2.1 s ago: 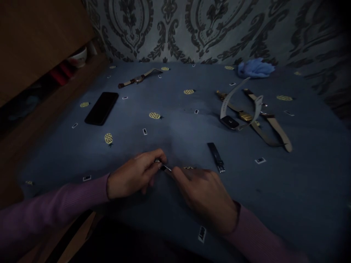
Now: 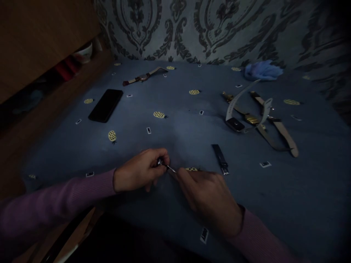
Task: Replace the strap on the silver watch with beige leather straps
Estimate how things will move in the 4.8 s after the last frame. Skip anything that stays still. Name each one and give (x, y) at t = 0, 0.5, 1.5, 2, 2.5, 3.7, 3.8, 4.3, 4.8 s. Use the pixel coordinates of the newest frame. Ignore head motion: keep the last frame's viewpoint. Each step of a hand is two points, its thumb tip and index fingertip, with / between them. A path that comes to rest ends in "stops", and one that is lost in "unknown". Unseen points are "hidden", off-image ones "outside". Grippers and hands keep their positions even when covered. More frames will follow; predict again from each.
beige leather strap with holes: (173, 176) (173, 177) (173, 177) (172, 176) (173, 176) (174, 176) (174, 175) (191, 186) (193, 187)
thin metal spring bar tool: (172, 169) (172, 169) (171, 169) (171, 168) (171, 169) (173, 169) (174, 168) (179, 165) (181, 167)
left hand: (166, 168)/(168, 167) (166, 169)/(168, 167) (164, 169)/(167, 167) (163, 169)/(167, 167) (163, 168)/(167, 167) (167, 168)/(167, 168) (168, 166)/(168, 166) (169, 160)/(162, 165) (165, 157)/(156, 163)
right hand: (181, 173)/(184, 188) (180, 172)/(183, 185) (178, 173)/(181, 185) (178, 172)/(180, 183) (177, 173)/(178, 181) (174, 172)/(178, 179) (175, 171)/(180, 181) (175, 167)/(183, 178) (177, 168)/(187, 182)

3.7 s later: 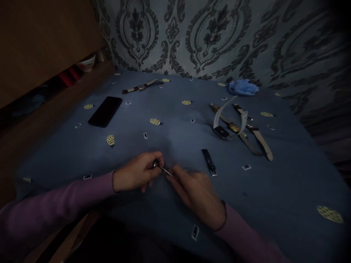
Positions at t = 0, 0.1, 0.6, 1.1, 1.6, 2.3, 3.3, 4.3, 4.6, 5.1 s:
beige leather strap with holes: (168, 178) (169, 176) (184, 185) (186, 187) (182, 192) (176, 194) (172, 194) (173, 194) (173, 194) (169, 196)
thin metal spring bar tool: (167, 172) (168, 170) (173, 166) (175, 169) (174, 171) (171, 171) (170, 172) (171, 172) (171, 172) (167, 175)
left hand: (163, 170)/(163, 170) (163, 168)/(163, 168) (165, 163)/(158, 167) (161, 159)/(153, 165) (158, 164)/(151, 169) (158, 165)/(151, 171) (145, 193)/(147, 198) (146, 195)/(151, 197) stops
right hand: (168, 174)/(172, 181) (169, 173)/(174, 182) (170, 168)/(177, 179) (171, 169)/(180, 182) (167, 171)/(178, 184) (164, 173)/(175, 186) (163, 174)/(172, 187) (164, 173)/(173, 186) (163, 175)/(174, 187) (159, 176)/(173, 187)

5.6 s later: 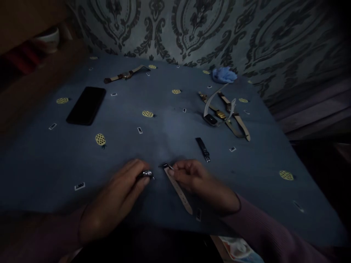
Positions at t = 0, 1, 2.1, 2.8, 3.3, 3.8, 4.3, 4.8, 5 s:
silver watch case: (148, 174) hidden hidden hidden (143, 158) (148, 161) (147, 161) (147, 160) (139, 149)
beige leather strap with holes: (178, 189) (176, 185) (183, 185) (189, 183) (186, 188) (188, 194) (189, 195) (189, 189) (190, 183)
thin metal spring bar tool: (171, 167) (171, 164) (174, 163) (178, 161) (175, 163) (175, 167) (174, 170) (172, 168) (177, 161)
left hand: (149, 176)/(152, 181) (151, 186)/(155, 186) (150, 187)/(156, 186) (151, 187)/(157, 187) (149, 160)/(146, 158) (166, 174)/(172, 163) (166, 172)/(168, 169) (166, 170)/(169, 165) (159, 154)/(159, 152)
right hand: (164, 173)/(178, 181) (163, 168)/(176, 177) (166, 166)/(183, 175) (175, 164)/(188, 173) (171, 165)/(183, 177) (167, 178)/(181, 181) (167, 177)/(182, 183) (172, 170)/(182, 182) (175, 164)/(183, 175)

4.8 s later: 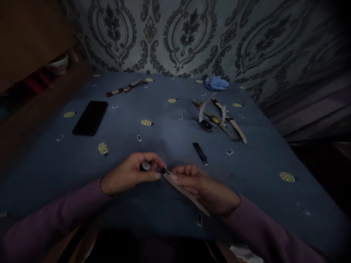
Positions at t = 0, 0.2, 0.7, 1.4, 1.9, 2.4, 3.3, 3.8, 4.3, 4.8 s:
silver watch case: (146, 166) (138, 155) (146, 166) hidden hidden (152, 161) hidden hidden hidden hidden
beige leather strap with holes: (185, 192) (186, 187) (184, 189) (178, 193) (180, 195) (179, 188) (195, 182) (197, 179) (195, 184) (195, 186)
thin metal spring bar tool: (169, 172) (174, 165) (173, 167) (173, 169) (173, 163) (176, 156) (179, 157) (179, 156) (177, 159) (176, 160)
tiny spring bar: (159, 170) (159, 170) hidden hidden hidden hidden hidden hidden (171, 166) (170, 167)
left hand: (163, 174)/(166, 170) (156, 159)/(156, 158) (164, 169)/(164, 173) (166, 166)/(163, 172) (170, 167)/(165, 173) (157, 145)/(165, 156) (152, 170)/(153, 175) (158, 168)/(159, 176) (171, 165)/(167, 173) (169, 166)/(165, 172)
right hand: (168, 174)/(179, 186) (171, 168)/(180, 179) (169, 173)/(181, 180) (164, 175)/(175, 183) (165, 166)/(170, 173) (169, 160)/(172, 167) (176, 159)/(179, 168) (177, 158)/(177, 166) (175, 160)/(173, 166) (174, 161)/(173, 168)

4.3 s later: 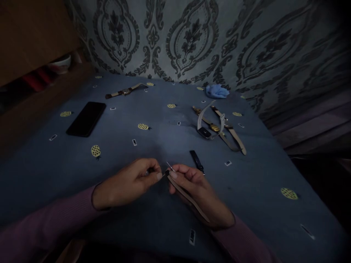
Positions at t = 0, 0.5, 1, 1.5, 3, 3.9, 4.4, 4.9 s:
silver watch case: hidden hidden hidden hidden (147, 172) (150, 160) (152, 162) (150, 155)
beige leather strap with holes: (188, 197) (187, 198) (184, 202) (183, 202) (184, 187) (175, 185) (176, 180) (176, 177)
thin metal spring bar tool: (171, 167) (170, 168) (170, 171) (170, 172) (175, 170) (168, 174) (168, 168) (168, 165)
left hand: (163, 173)/(159, 182) (162, 174)/(157, 180) (161, 174)/(157, 181) (163, 170)/(157, 180) (158, 164)/(160, 166) (153, 159)/(152, 160) (157, 159)/(154, 166) (155, 149)/(158, 156)
right hand: (169, 168)/(166, 175) (166, 169)/(166, 177) (164, 172)/(165, 181) (164, 172)/(165, 181) (168, 170)/(172, 174) (161, 176)/(167, 178) (163, 170)/(169, 175) (165, 165)/(169, 173)

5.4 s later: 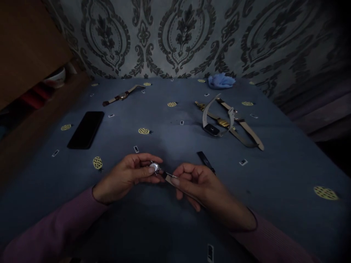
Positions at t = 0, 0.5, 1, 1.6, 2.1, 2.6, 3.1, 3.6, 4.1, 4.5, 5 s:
silver watch case: (155, 168) (155, 171) (156, 172) (155, 172) (156, 174) (156, 178) (155, 180) (155, 185) (151, 190) (150, 185) (146, 182)
beige leather strap with holes: (183, 190) (180, 192) (180, 192) (181, 193) (180, 191) (179, 189) (178, 190) (177, 193) (175, 194) (179, 184) (177, 179)
thin metal spring bar tool: (172, 175) (169, 178) (169, 177) (169, 178) (170, 178) (170, 178) (177, 181) (176, 183) (174, 184) (184, 160) (159, 190)
left hand: (159, 168)/(165, 163) (160, 168)/(163, 167) (161, 170)/(164, 169) (161, 170)/(164, 169) (160, 172)/(166, 172) (160, 176)/(170, 181) (159, 178)/(168, 182) (161, 181)/(162, 187) (162, 187)/(155, 192) (161, 180)/(155, 186) (157, 176)/(153, 183)
right hand: (165, 180)/(173, 182) (162, 180)/(171, 184) (162, 179)/(170, 183) (162, 180)/(170, 183) (163, 181)/(171, 184) (163, 182)/(171, 185) (161, 185)/(171, 187) (162, 185)/(170, 189) (160, 190)/(168, 191) (183, 161)/(182, 168) (166, 193)/(156, 196)

